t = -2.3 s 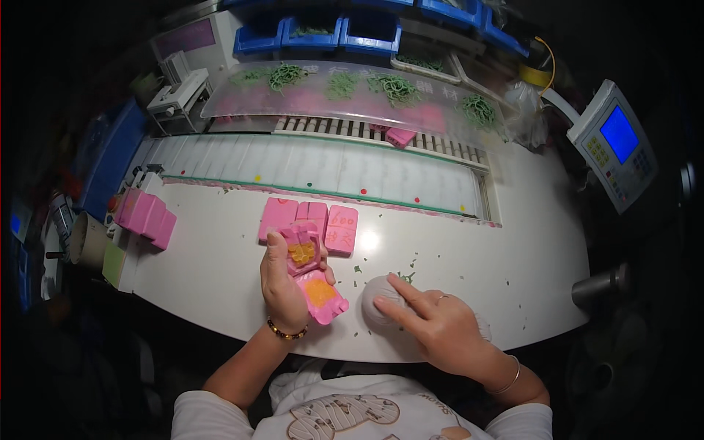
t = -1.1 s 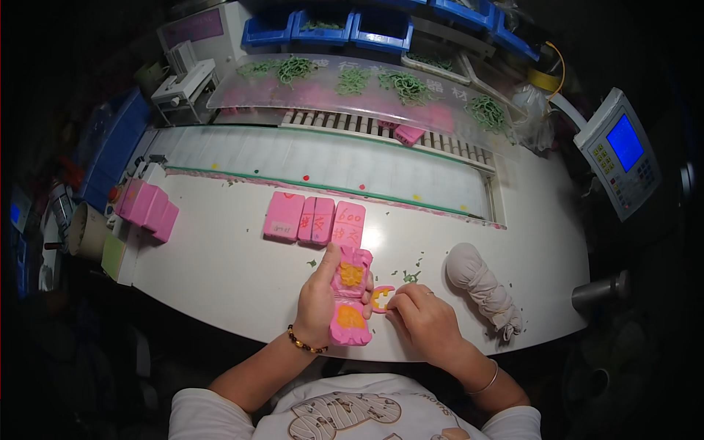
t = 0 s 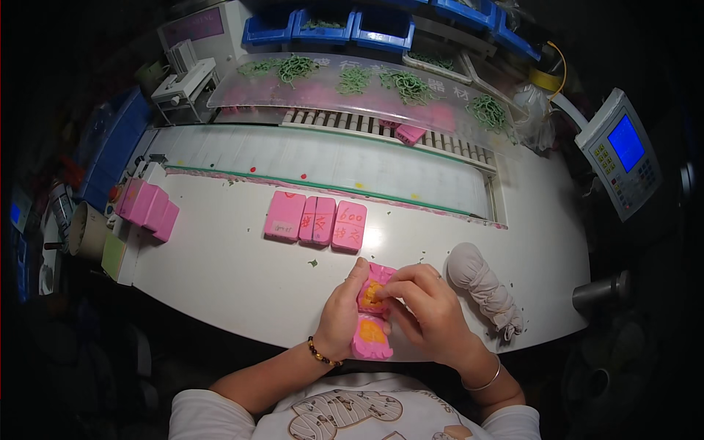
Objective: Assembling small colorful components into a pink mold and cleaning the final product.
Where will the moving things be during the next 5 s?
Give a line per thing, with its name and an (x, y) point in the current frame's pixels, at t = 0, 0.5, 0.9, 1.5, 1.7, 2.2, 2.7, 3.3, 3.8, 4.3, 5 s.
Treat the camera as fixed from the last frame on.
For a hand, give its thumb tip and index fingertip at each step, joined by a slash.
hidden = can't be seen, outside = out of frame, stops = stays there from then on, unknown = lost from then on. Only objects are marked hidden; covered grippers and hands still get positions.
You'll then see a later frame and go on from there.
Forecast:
pink hinged mold with yellow cavity: (374, 312) (380, 321) (383, 316) (406, 297) (409, 296) (407, 306) (402, 305) (397, 302) (400, 299) (396, 305) (392, 301)
dark rubber band: hidden hidden hidden (380, 266) (380, 267) (387, 280) (377, 276) (375, 276) (365, 273) (367, 270) (358, 271)
left hand: (356, 260)/(389, 287) (356, 263)/(398, 289) (357, 265)/(395, 287) (398, 288)/(394, 275) (397, 289)/(394, 277) (387, 302)/(390, 292) (383, 290)/(390, 288) (378, 278)/(388, 290) (382, 287)/(383, 277) (385, 293)/(386, 263) (379, 294)/(376, 259)
right hand: (392, 305)/(388, 291) (392, 304)/(394, 285) (390, 301)/(390, 289) (407, 287)/(410, 279) (409, 289)/(410, 279) (409, 306)/(407, 294) (403, 306)/(405, 292) (389, 303)/(398, 287) (395, 299)/(401, 278) (399, 299)/(406, 284) (399, 304)/(404, 279)

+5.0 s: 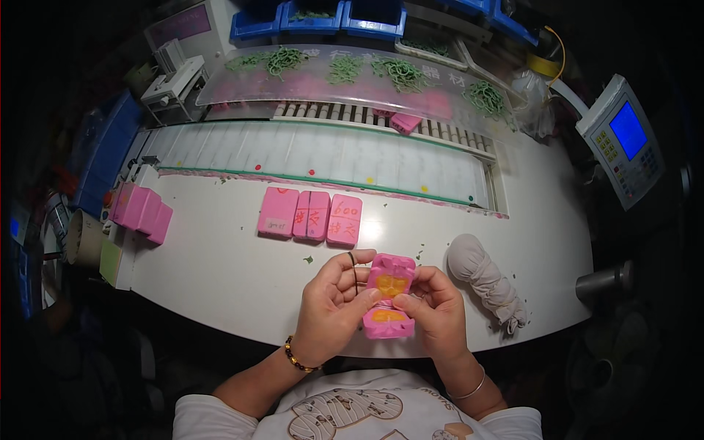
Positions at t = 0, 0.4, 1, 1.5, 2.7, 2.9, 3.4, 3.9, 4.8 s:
pink hinged mold with yellow cavity: (389, 297) (391, 298) (393, 301) (388, 289) (383, 274) (401, 272) (395, 301) (403, 275) (242, 147)
dark rubber band: (353, 267) (360, 268) (362, 267) (357, 261) (360, 261) (349, 262) (390, 277) (381, 269) hidden
left hand: (375, 291)/(371, 254) (379, 293)/(379, 263) (381, 294)/(379, 270) (375, 280)/(375, 265) (393, 291)/(377, 272) (356, 280)/(378, 265) (377, 299)/(393, 261) (335, 260)/(334, 249) (268, 164)/(252, 152)
right hand: (397, 300)/(401, 274) (397, 297)/(402, 272) (402, 295)/(404, 271) (406, 285)/(401, 265) (375, 298)/(395, 261) (401, 277)/(409, 254) (406, 298)/(401, 279) (405, 278)/(415, 253) (384, 245)/(390, 212)

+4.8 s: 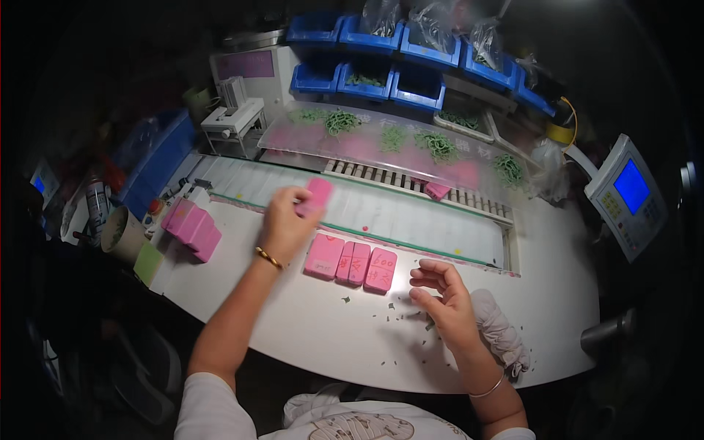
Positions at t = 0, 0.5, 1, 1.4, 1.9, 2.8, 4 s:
pink hinged mold with yellow cavity: (315, 197) (275, 176) (270, 173) stops
pink mold marked 600: (380, 269) (380, 268) (407, 304) (411, 328) (412, 309) (391, 330) (379, 320)
small pink and yellow mold insert: hidden hidden hidden hidden hidden (397, 315) (425, 304)
green molded wax piece: hidden hidden hidden hidden (408, 296) (395, 317) (429, 306)
left hand: (319, 212)/(307, 199) (314, 194)/(302, 173) (403, 305)/(417, 283) (399, 348)/(431, 297) (406, 303)/(403, 276) (394, 297)/(386, 308) (387, 278)/(387, 269)
right hand: (414, 291)/(421, 265) (380, 294)/(390, 246) (406, 333)/(428, 281) (401, 348)/(417, 309) (402, 338)/(423, 310) (411, 324)/(413, 310) (439, 308)/(444, 302)

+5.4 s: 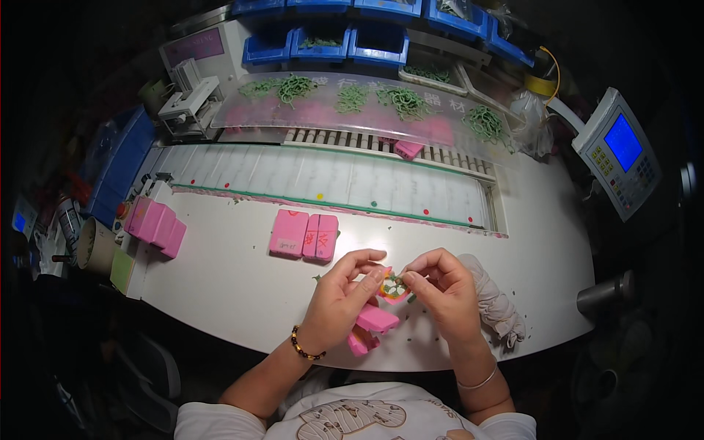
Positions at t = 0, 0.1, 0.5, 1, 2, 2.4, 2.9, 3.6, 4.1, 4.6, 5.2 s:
pink mold marked 600: (371, 328) (366, 331) (365, 335) (371, 329) (372, 324) (376, 324) (375, 327) (368, 315) (371, 323) (364, 325) (335, 332)
small pink and yellow mold insert: (395, 289) (394, 291) (396, 307) (394, 295) (430, 274) (434, 306) (417, 309) hidden hidden hidden hidden
green molded wax piece: (395, 284) (394, 286) (390, 292) (391, 288) (387, 279) (397, 288) (393, 294) (411, 277) (388, 277) (377, 283) hidden
left hand: (378, 276)/(381, 267) (377, 276)/(380, 265) (387, 305)/(382, 299) (386, 295)/(382, 292) (378, 277)/(379, 276) (389, 291)/(383, 288) (386, 296)/(385, 293) (369, 270)/(373, 243) (379, 286)/(380, 279) (368, 292)/(367, 286) (326, 294)/(323, 293)
right hand: (412, 274)/(415, 267) (407, 278)/(409, 271) (395, 292)/(391, 285) (403, 283)/(402, 272) (447, 261)/(439, 255) (426, 273)/(418, 271) (400, 288)/(398, 287) (416, 268)/(410, 265) (400, 277)/(396, 273) (391, 287)/(390, 282) (369, 251)/(371, 253)

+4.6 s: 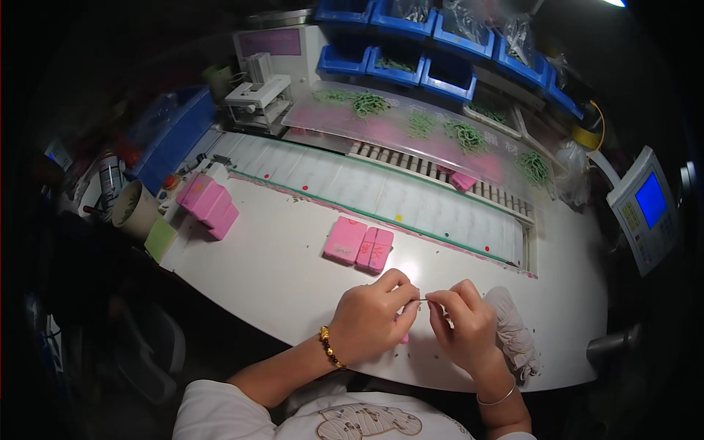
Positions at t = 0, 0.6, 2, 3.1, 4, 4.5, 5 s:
pink mold marked 600: (403, 335) (376, 338) (391, 320) (408, 314) (409, 305) (407, 294) (392, 306)
white cloth powder pouch: (513, 332) (513, 332) (513, 332) (505, 313) (452, 338) (432, 352) (469, 310)
left hand: (412, 306)/(413, 300) (376, 301)/(373, 300) (395, 268)/(411, 287) (410, 267)/(439, 293) (394, 272)/(426, 272) (374, 280)/(411, 249) (361, 261)/(400, 286)
right hand: (433, 305)/(435, 300) (418, 270)/(420, 272) (472, 299)/(475, 287) (505, 331)/(509, 298) (468, 352)/(451, 328) (442, 368)/(421, 346) (469, 327)/(454, 299)

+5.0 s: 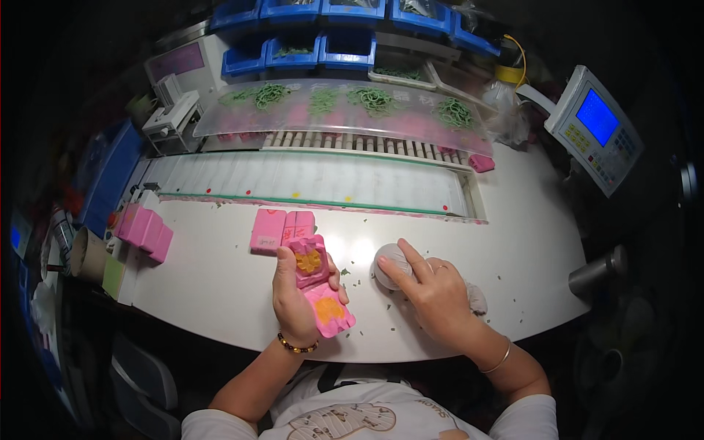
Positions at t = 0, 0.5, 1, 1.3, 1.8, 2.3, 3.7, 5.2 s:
pink mold marked 600: (319, 286) (329, 301) (338, 310) (352, 312) (364, 323) (374, 336) (385, 311) (372, 313)
white cloth powder pouch: (405, 273) (473, 273) stops
small pink and yellow mold insert: (389, 274) (389, 274) (391, 285) (387, 291) (363, 303) (378, 321) hidden hidden
left hand: (275, 247)/(324, 264) (293, 259)/(335, 277) (305, 266)/(345, 281) (326, 268)/(361, 283) (340, 278)/(378, 299) (362, 293)/(390, 308) (373, 300)/(377, 291) (359, 302)/(358, 288)
right hand: (418, 291)/(390, 265) (440, 270)/(432, 242) (401, 271)/(403, 263) (401, 286)/(404, 281) (373, 308)/(384, 301) (386, 312)/(389, 303) (387, 309)/(399, 294) (373, 322)/(378, 298)

